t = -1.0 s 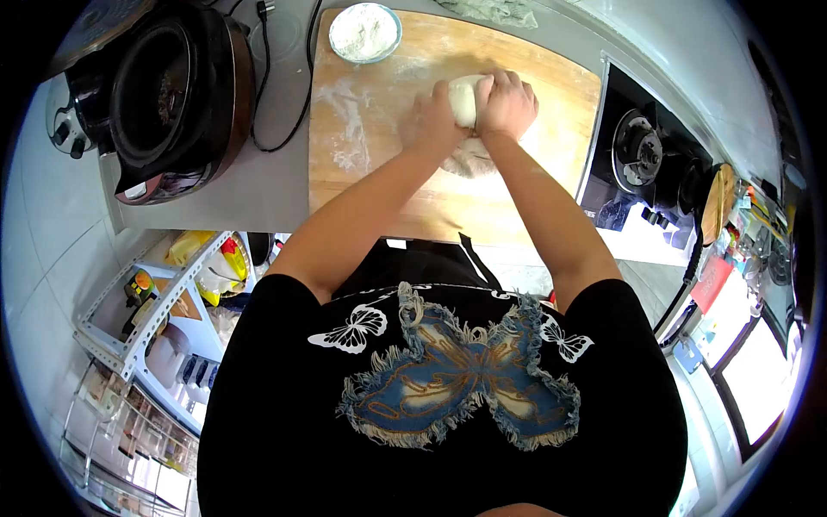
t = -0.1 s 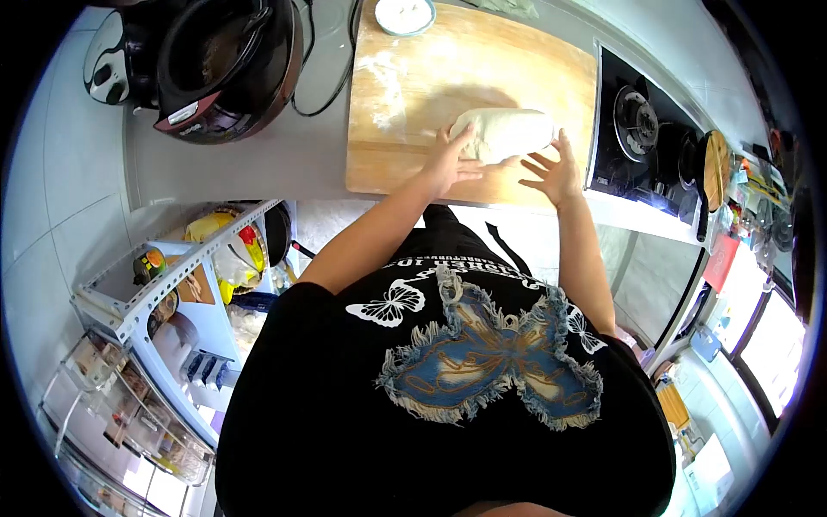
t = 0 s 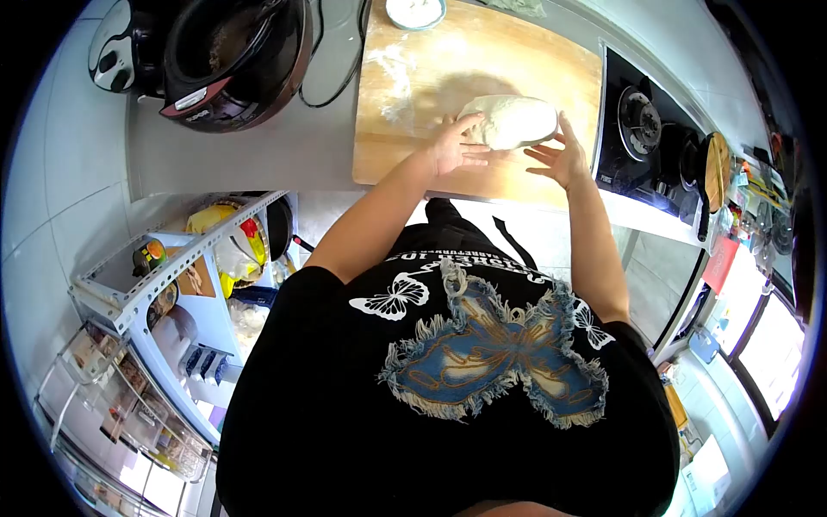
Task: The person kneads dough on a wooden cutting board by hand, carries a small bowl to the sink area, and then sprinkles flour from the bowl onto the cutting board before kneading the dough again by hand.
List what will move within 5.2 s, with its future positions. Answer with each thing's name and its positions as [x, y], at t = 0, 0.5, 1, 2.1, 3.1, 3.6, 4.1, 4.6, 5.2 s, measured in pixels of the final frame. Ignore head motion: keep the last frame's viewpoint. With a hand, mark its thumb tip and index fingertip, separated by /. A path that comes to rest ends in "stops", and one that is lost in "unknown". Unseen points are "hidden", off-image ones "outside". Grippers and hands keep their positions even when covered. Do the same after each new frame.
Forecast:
large ball of white dough: [509, 121] [421, 93] [410, 99] [416, 92] [512, 118] [510, 140] [481, 130] [479, 104] [477, 134]
left hand: [478, 115]/[471, 119] [422, 149]/[407, 128] [451, 102]/[451, 66] [385, 62]/[373, 50] [486, 113]/[482, 92] [531, 162]/[528, 121] [466, 145]/[456, 104] [478, 91]/[472, 63] [478, 163]/[454, 113]
right hand: [560, 115]/[545, 134] [484, 96]/[459, 93] [422, 89]/[434, 58] [457, 68]/[456, 84] [550, 132]/[550, 122] [542, 101]/[525, 108] [486, 110]/[484, 99] [491, 58]/[493, 63] [487, 127]/[487, 112]

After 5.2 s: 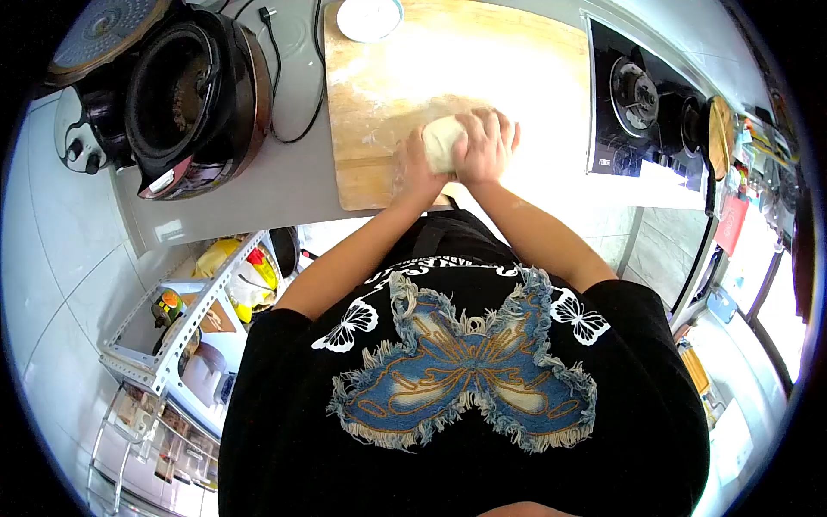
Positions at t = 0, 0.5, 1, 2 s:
large ball of white dough: [454, 145] [455, 99] [496, 146] [518, 96]
left hand: [459, 173]/[426, 125] [444, 80]/[414, 62] [508, 173]/[487, 117] [555, 135]/[538, 81]
right hand: [462, 137]/[460, 120] [457, 47]/[458, 47] [511, 127]/[510, 114] [523, 51]/[511, 60]

